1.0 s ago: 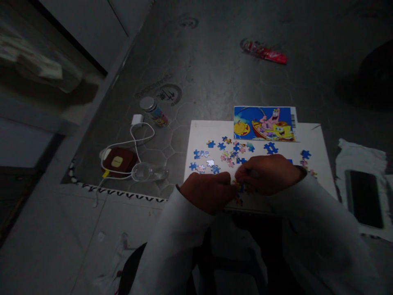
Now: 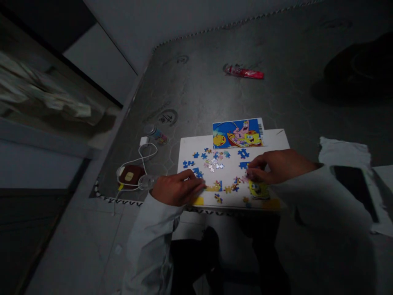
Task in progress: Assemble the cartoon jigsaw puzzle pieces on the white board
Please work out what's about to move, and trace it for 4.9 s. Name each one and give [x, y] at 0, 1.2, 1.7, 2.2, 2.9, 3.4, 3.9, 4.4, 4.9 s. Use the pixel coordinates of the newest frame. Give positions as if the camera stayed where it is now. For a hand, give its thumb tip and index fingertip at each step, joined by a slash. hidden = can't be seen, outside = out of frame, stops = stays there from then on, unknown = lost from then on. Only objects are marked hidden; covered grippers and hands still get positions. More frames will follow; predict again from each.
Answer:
yellow puzzle piece: [228, 190] [228, 190] [228, 190] [228, 190] [228, 190] [226, 189] [227, 187] [225, 188] [211, 182]
blue and yellow patterned puzzle piece: [247, 175] [241, 179] [241, 180] [241, 179] [238, 180] hidden hidden hidden hidden
left hand: [201, 185]/[201, 180] [192, 183]/[191, 181] [192, 184]/[190, 181] [191, 184]/[189, 181] [190, 183]/[188, 181] [190, 183]/[189, 180] [189, 182]/[187, 180] [192, 183]/[190, 180] [203, 190]/[203, 187]
right hand: [250, 172]/[249, 172] [245, 176]/[244, 176] [245, 188]/[238, 176] [246, 183]/[240, 174] [248, 180]/[245, 176] [234, 193]/[229, 186] [235, 188]/[230, 181] [235, 186]/[231, 186] [220, 178]/[215, 181]

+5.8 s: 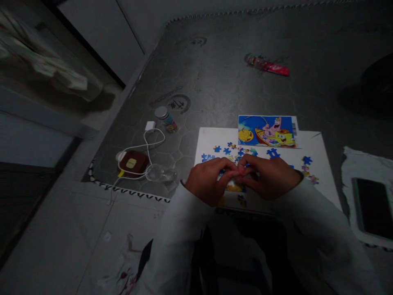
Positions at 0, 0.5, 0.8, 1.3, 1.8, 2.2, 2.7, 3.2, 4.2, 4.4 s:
yellow puzzle piece: [238, 173] [240, 179] [240, 180] [237, 180] [236, 179] [238, 176] [236, 182] [235, 183] [237, 180] [237, 179]
left hand: [236, 171]/[235, 173] [209, 179]/[210, 173] [200, 196]/[204, 184] [215, 189]/[213, 185] [228, 177]/[232, 169] [233, 172]/[236, 170] [231, 181]/[227, 183] [230, 182]/[224, 186] [233, 190]/[224, 190] [229, 186]/[221, 187]
right hand: [241, 178]/[239, 173] [244, 177]/[241, 173] [243, 176]/[242, 174] [240, 178]/[240, 179] [242, 177]/[240, 181] [242, 169]/[240, 174] [245, 182]/[243, 179] [242, 183]/[244, 181] [244, 182]/[251, 184] [245, 181]/[248, 177]

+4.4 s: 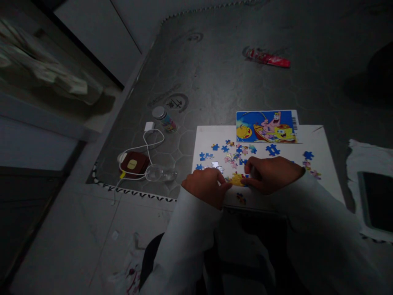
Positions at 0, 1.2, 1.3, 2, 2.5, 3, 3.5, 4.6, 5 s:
joined yellow and blue puzzle section: [236, 180] [242, 180] [243, 180] [238, 187] stops
yellow and dark blue puzzle piece: [241, 198] hidden hidden hidden hidden hidden [224, 181] [226, 182] hidden
blue and yellow patterned puzzle piece: hidden hidden hidden hidden [261, 176] [261, 176] [261, 176] [260, 177] [239, 177]
left hand: [229, 184]/[220, 186] [239, 199]/[238, 195] [240, 198]/[238, 196] [222, 181]/[219, 181] [219, 181]/[218, 178] [216, 180]/[215, 176] [220, 183]/[219, 183] [220, 184]/[220, 183] [228, 177]/[235, 176]
right hand: [245, 179]/[248, 175] [246, 178]/[249, 181] [246, 179]/[249, 181] [243, 185]/[247, 186] [266, 181]/[273, 186] [272, 178]/[281, 183] [272, 177]/[275, 175] [264, 178]/[265, 177] [247, 175]/[244, 176]

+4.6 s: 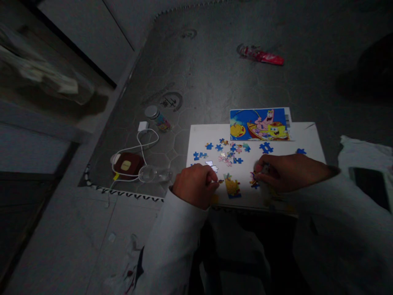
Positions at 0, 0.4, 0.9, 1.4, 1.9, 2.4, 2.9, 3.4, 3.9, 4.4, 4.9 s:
blue and yellow patterned puzzle piece: [254, 175] [233, 176] [232, 177] [233, 177] [233, 177] [232, 176] [232, 177] [233, 167] stops
left hand: [214, 183]/[214, 182] [222, 176]/[229, 175] [224, 175]/[225, 163] [231, 187]/[227, 178] [230, 186]/[225, 175] [231, 186]/[225, 176] [231, 186]/[225, 176] [231, 171]/[229, 170] [226, 162]/[226, 164] [227, 166]/[231, 160] [227, 165]/[233, 156]
right hand: [258, 176]/[259, 175] [241, 174]/[238, 175] [237, 175]/[237, 178] [237, 174]/[241, 177] [236, 174]/[241, 176] [235, 174]/[237, 173] [237, 173]/[240, 172] [237, 165]/[236, 163] [237, 167]/[238, 171] [237, 167]/[238, 173] [236, 166]/[237, 170]

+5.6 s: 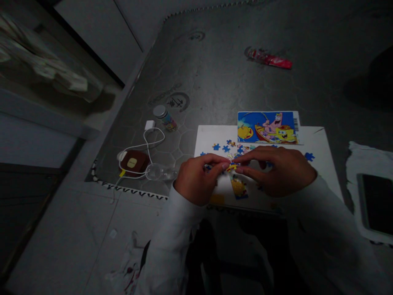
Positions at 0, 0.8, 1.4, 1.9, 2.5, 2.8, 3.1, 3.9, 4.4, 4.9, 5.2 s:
yellow and dark blue puzzle piece: [230, 168] [232, 172] [232, 172] [232, 173] [225, 172] [224, 180] [223, 186] stops
left hand: [226, 164]/[228, 163] [230, 173]/[229, 167] [229, 172]/[228, 166] [229, 172]/[228, 168] [221, 172]/[220, 167] [217, 187]/[224, 184] [216, 183]/[224, 178] [213, 185]/[212, 180] [211, 187]/[211, 183] [209, 181]/[211, 182] [208, 181]/[211, 179]
right hand: [240, 164]/[232, 161] [237, 169]/[234, 169] [237, 169]/[234, 170] [237, 171]/[235, 169] [236, 170]/[234, 164] [238, 167]/[239, 166] [241, 166]/[241, 164] [244, 164]/[244, 164] [247, 163]/[247, 162] [253, 163]/[254, 159] [253, 162]/[254, 159]

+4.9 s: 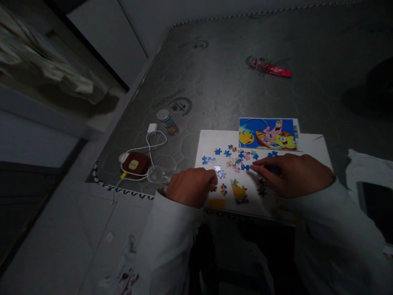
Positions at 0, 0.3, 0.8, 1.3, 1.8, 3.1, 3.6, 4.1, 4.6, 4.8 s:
blue puzzle piece: [218, 152] [218, 152] [218, 152] [218, 152] [217, 158] [241, 180] [240, 182] [240, 182] [241, 181] [244, 180]
left hand: [210, 185]/[212, 186] [210, 185]/[212, 183] [211, 186]/[213, 182] [215, 162]/[216, 153] [216, 161]/[220, 159] [242, 192]/[232, 185] [237, 193]/[229, 186] stops
right hand: [254, 168]/[255, 164] [254, 168]/[255, 164] [253, 167]/[254, 164] [252, 168]/[251, 166] [253, 167]/[251, 165] [243, 177]/[247, 180] [242, 178]/[248, 181] [244, 179]/[245, 180] [243, 176]/[246, 178] [244, 174]/[250, 178]

